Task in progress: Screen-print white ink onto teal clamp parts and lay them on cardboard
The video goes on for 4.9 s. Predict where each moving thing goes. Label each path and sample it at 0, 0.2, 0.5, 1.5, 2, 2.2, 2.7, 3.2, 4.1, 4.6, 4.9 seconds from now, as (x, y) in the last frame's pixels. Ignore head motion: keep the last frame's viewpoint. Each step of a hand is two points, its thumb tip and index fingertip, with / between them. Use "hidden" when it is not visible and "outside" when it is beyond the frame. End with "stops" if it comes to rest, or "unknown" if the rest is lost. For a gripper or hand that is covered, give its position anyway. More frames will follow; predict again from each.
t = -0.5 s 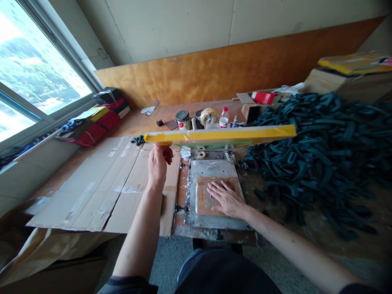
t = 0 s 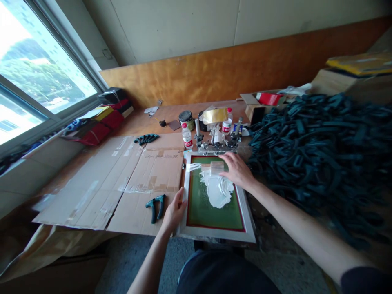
hinged printing screen with yellow-taped edge: (215, 196) (215, 195) (214, 196) (221, 135) (208, 137) (208, 137) (220, 133) (215, 195) (215, 195) (221, 157) (219, 135)
small ink squeegee: (217, 168) (217, 185) (222, 195) hidden hidden hidden hidden (218, 167) (224, 198) (217, 140) (217, 140)
teal clamp part: hidden hidden hidden (222, 192) (153, 203) (152, 204) (151, 206) (149, 210) stops
teal clamp part: hidden hidden hidden hidden hidden (279, 195) (220, 193) hidden hidden (223, 193) (220, 188)
left hand: (186, 201)/(182, 189) (186, 201)/(183, 190) (187, 200)/(183, 191) (171, 147)/(179, 149) (163, 201)/(165, 210) unknown
right hand: (222, 171)/(221, 160) (222, 188)/(220, 190) (227, 196)/(224, 200) (229, 191)/(233, 190) (265, 190)/(256, 188) (285, 186)/(276, 184) (224, 194)/(217, 192) (230, 169)/(231, 157) (225, 197)/(220, 196) (237, 168)/(242, 171) (226, 191)/(228, 193)

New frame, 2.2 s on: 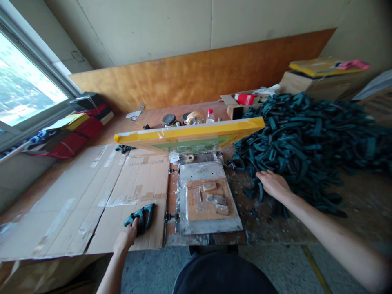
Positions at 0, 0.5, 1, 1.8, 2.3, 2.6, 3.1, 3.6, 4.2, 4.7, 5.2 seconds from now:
hinged printing screen with yellow-taped edge: (191, 139) (200, 135) (202, 197) (201, 197) (202, 160) (197, 138) (197, 138) (197, 138) (203, 187) (201, 197) (203, 197)
small ink squeegee: hidden hidden (202, 168) (207, 200) (195, 143) (195, 143) (195, 143) (195, 143) (195, 143) (197, 184) (204, 206)
teal clamp part: (137, 216) (134, 219) (129, 224) stops
teal clamp part: (260, 188) (206, 194) hidden hidden (209, 193) (205, 189) (115, 237) (124, 229) stops
teal clamp part: hidden hidden hidden hidden hidden hidden (248, 192) (213, 194) hidden hidden hidden
right hand: (264, 179)/(256, 178) (210, 194)/(204, 194) (213, 170)/(213, 157) (210, 198)/(206, 197) (220, 168)/(225, 170) (211, 192)/(214, 193) (255, 191)/(248, 188) (217, 193)/(214, 190) (228, 175)/(223, 174) (207, 187)/(206, 189) (211, 202)/(208, 202)

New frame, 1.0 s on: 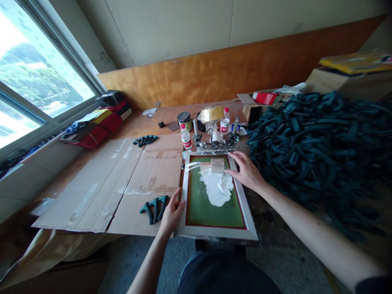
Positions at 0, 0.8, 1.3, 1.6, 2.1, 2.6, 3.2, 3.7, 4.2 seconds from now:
hinged printing screen with yellow-taped edge: (215, 194) (215, 194) (219, 156) (216, 134) (216, 134) (216, 134) (218, 184) (214, 194) (215, 195)
small ink squeegee: (217, 166) (223, 196) (215, 139) (215, 139) (215, 139) (215, 139) (215, 139) (214, 179) (222, 200)
teal clamp part: hidden hidden (223, 191) (219, 187) (135, 220) (143, 213) stops
teal clamp part: hidden hidden hidden hidden (264, 194) (228, 192) hidden hidden hidden
left hand: (184, 200)/(179, 190) (186, 200)/(182, 192) (160, 153)/(174, 154) (189, 171)/(195, 173) (143, 211)/(146, 218) unknown
right hand: (229, 168)/(229, 156) (224, 195)/(220, 194) (235, 167)/(240, 170) (225, 190)/(228, 192) (272, 194)/(263, 191) (231, 191)/(228, 188) (243, 175)/(238, 173) (221, 185)/(220, 186) (225, 199)/(221, 199)

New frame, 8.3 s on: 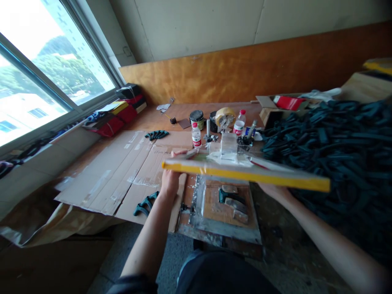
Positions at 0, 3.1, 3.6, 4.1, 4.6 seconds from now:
hinged printing screen with yellow-taped edge: (233, 167) (227, 152) (227, 152) (239, 140) (222, 199)
teal clamp part: (148, 204) (145, 143) stops
teal clamp part: (141, 210) (139, 145) stops
left hand: (176, 153)/(186, 156) (158, 147)/(153, 145) (169, 155)/(167, 152) (176, 136)/(184, 147) (190, 191)/(186, 183)

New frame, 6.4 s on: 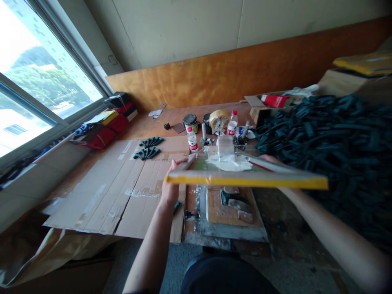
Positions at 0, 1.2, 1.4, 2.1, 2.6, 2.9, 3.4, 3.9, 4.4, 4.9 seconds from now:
hinged printing screen with yellow-taped edge: (233, 169) (232, 141) (232, 141) (232, 177) (223, 199) (223, 199) (228, 200) (236, 142) stops
small ink squeegee: (225, 146) (225, 146) (225, 146) (225, 146) (223, 182) (233, 197) (226, 168) hidden hidden hidden
teal clamp part: (233, 198) (166, 206) (167, 210) stops
teal clamp part: hidden hidden hidden hidden hidden hidden hidden (230, 197) (205, 202) (181, 207)
teal clamp part: hidden hidden hidden hidden hidden hidden hidden hidden (305, 200) (234, 198)
left hand: (176, 162)/(187, 163) (168, 213)/(167, 210) unknown
right hand: (253, 162)/(252, 163) (304, 168)/(293, 164) (286, 169)/(280, 168) unknown

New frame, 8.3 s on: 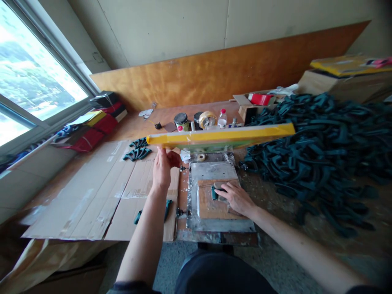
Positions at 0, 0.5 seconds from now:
hinged printing screen with yellow-taped edge: (219, 140) (213, 195)
left hand: (160, 148)/(177, 153) (185, 200)/(181, 192)
right hand: (226, 195)/(216, 191) (219, 172)/(217, 162)

